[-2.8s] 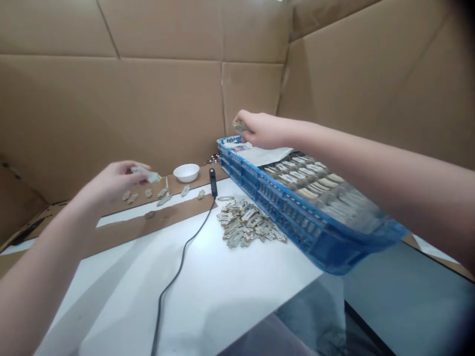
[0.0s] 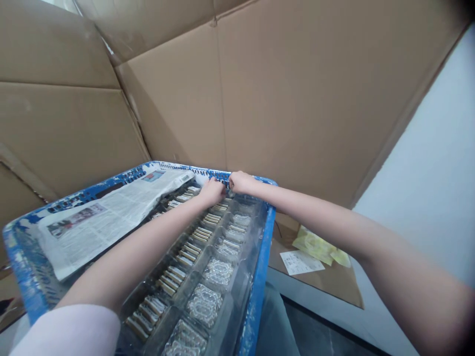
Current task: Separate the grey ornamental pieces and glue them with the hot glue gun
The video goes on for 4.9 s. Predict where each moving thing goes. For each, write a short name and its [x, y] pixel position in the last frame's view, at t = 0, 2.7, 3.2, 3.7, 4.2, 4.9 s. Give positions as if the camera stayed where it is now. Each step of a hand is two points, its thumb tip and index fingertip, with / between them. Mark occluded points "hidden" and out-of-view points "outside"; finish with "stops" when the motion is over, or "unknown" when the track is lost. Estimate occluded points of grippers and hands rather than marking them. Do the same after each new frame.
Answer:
right hand: [235, 189]/[232, 188] [206, 190]/[207, 192] unknown

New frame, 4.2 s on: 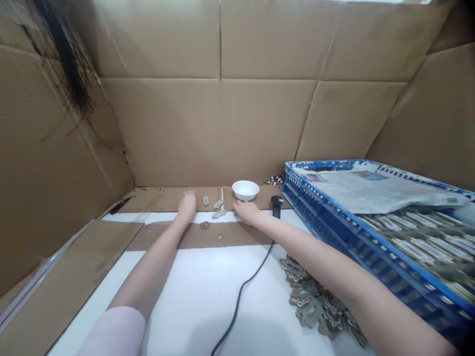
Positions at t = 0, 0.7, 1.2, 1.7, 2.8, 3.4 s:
bunch of grey ornamental pieces: hidden hidden hidden [186, 219] [193, 224] [194, 226]
left hand: [197, 198]/[194, 192] [213, 205]/[210, 200] [204, 198]/[200, 194] [190, 203]/[186, 201] [194, 224]/[183, 213] [183, 228]/[178, 223]
right hand: [237, 216]/[236, 209] [218, 219]/[215, 203] [218, 214]/[220, 206] [221, 214]/[222, 208] [218, 233]/[223, 208] [210, 220]/[213, 214]

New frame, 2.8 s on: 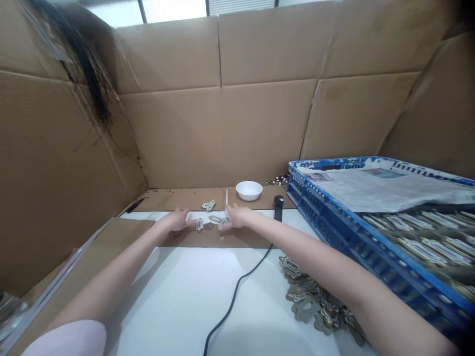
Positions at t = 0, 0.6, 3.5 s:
left hand: [199, 222]/[190, 212] [189, 226]/[185, 222] unknown
right hand: [220, 231]/[226, 208] [214, 220]/[217, 214] outside

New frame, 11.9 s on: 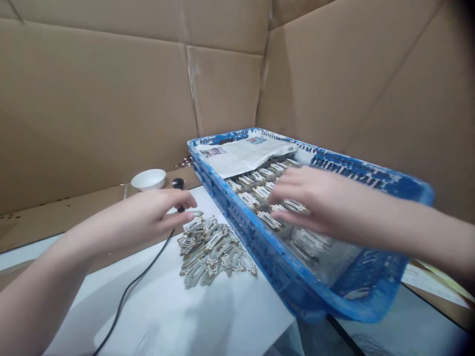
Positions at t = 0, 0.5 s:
right hand: [273, 216]/[278, 216] [232, 327]/[231, 318]

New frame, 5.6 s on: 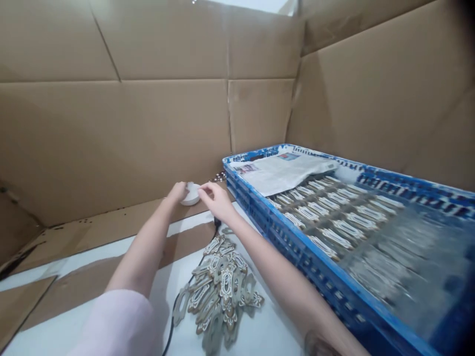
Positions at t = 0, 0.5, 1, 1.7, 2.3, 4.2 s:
small translucent white wad: [191, 188] [185, 187] [184, 212] hidden hidden hidden
left hand: [193, 189]/[191, 186] [189, 184]/[187, 182] [181, 216]/[186, 215] [175, 232]/[182, 221] [167, 235]/[170, 218] unknown
right hand: [200, 192]/[198, 194] [212, 181]/[212, 186] [194, 196]/[172, 210] [177, 219]/[168, 226] [178, 210]/[179, 227] [161, 211]/[169, 226]

